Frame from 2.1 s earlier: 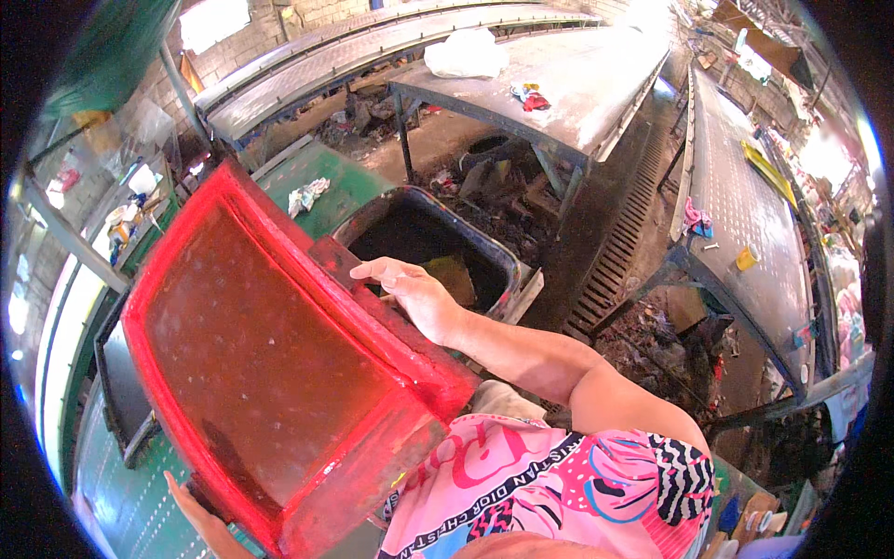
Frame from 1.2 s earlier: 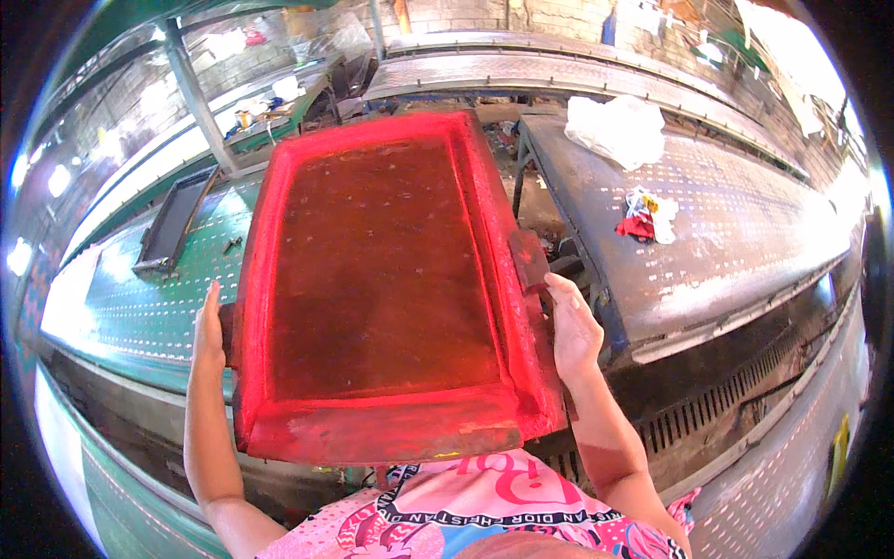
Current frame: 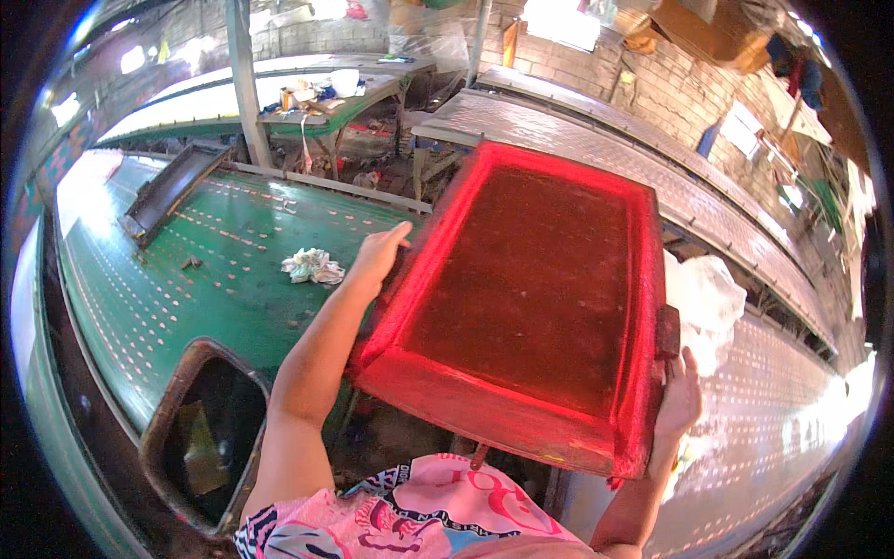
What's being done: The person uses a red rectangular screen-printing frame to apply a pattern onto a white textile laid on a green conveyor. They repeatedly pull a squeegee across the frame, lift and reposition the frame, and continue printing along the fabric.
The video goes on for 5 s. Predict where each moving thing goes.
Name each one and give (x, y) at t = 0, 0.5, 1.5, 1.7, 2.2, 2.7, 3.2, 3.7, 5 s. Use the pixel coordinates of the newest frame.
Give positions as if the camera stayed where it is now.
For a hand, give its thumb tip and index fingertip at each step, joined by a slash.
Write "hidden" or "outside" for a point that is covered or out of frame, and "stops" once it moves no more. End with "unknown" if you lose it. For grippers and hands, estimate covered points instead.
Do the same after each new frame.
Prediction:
red screen-printing frame: (528, 296) (545, 199) (458, 95) (452, 89) (418, 88) (416, 83) (436, 76) (412, 59) (374, 60)
left hand: (406, 225)/(406, 247) (455, 164)/(451, 182) (401, 98)/(402, 107) (397, 90)/(397, 99) (378, 89)/(376, 97) (386, 76)/(384, 83) (411, 69)/(409, 76) (385, 59)/(385, 64) (367, 68)/(368, 71)
right hand: (698, 380)/(681, 345) (677, 252)/(661, 235) (537, 97)/(527, 96) (530, 90)/(518, 88) (491, 84)/(485, 84) (480, 80)/(487, 82) (486, 74)/(491, 75) (463, 55)/(461, 56) (386, 52)/(380, 55)

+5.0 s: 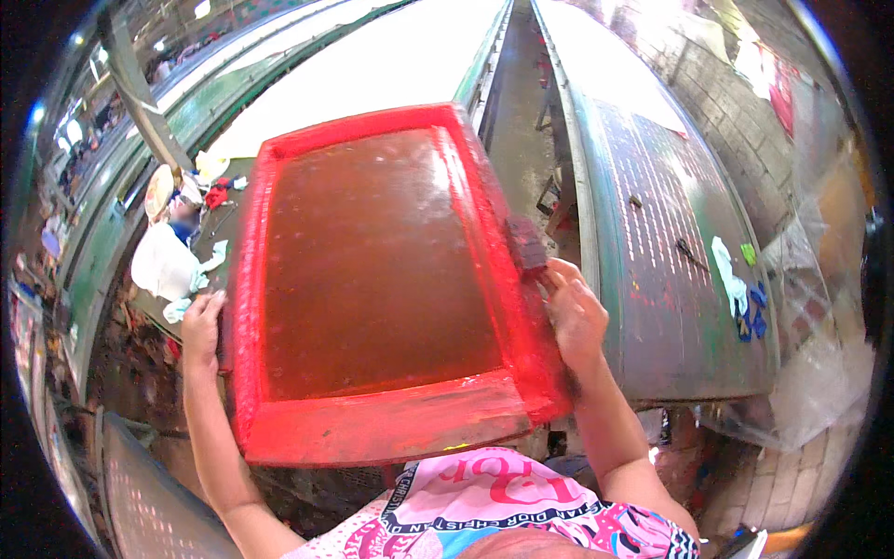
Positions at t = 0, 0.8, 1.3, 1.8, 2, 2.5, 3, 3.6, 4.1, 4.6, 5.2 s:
red screen-printing frame: (374, 273) (294, 216) (363, 147) (368, 114) (368, 108) (392, 97) (398, 92) (406, 96) (398, 109) stops
flat red-stained squeegee: (388, 423) (388, 423) (388, 423) (388, 423) (388, 423) (388, 423) (388, 423) (463, 109) (451, 108) (463, 115) (375, 104)
left hand: (223, 290)/(231, 297) (162, 371)/(174, 379) (259, 290)/(247, 287) (285, 223)/(272, 222) (301, 194)/(287, 194) (368, 162)/(357, 162) (381, 145)/(371, 145) (385, 142)/(378, 146) (362, 138)/(360, 147) (362, 144)/(356, 146) (367, 149)/(358, 149)
right hand: (577, 282)/(551, 259) (433, 138)/(405, 139) (445, 91)/(422, 100) (437, 66)/(417, 74) (426, 64)/(410, 70) (437, 64)/(425, 71) (442, 64)/(430, 70) (478, 103)/(468, 101) (456, 98)/(449, 102) (468, 103)/(456, 105) (382, 98)/(372, 101)

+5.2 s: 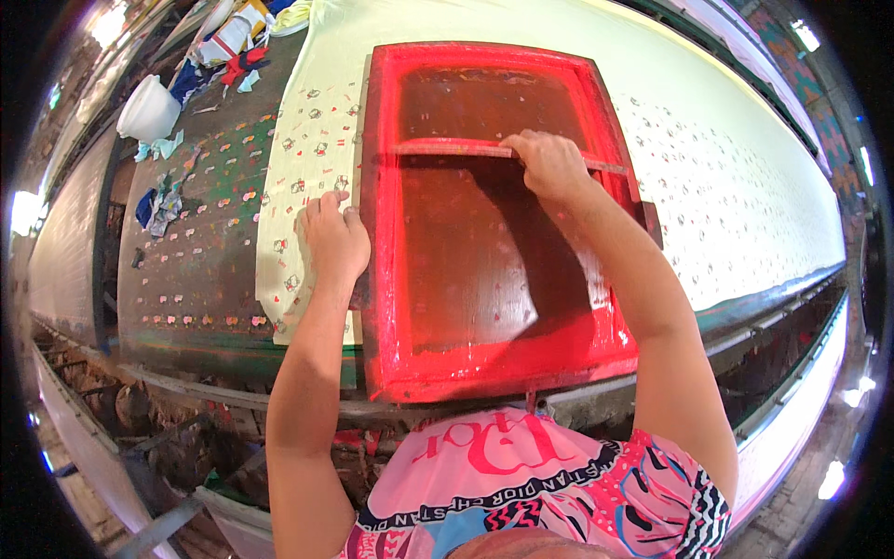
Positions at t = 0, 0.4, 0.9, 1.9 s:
red screen-printing frame: (496, 217) (492, 199) (488, 197) (508, 220)
flat red-stained squeegee: (506, 154) (489, 75) (488, 61) (527, 266)
right hand: (530, 159)/(511, 144) (505, 76)/(491, 67) (513, 61)/(494, 51) (554, 270)/(534, 259)

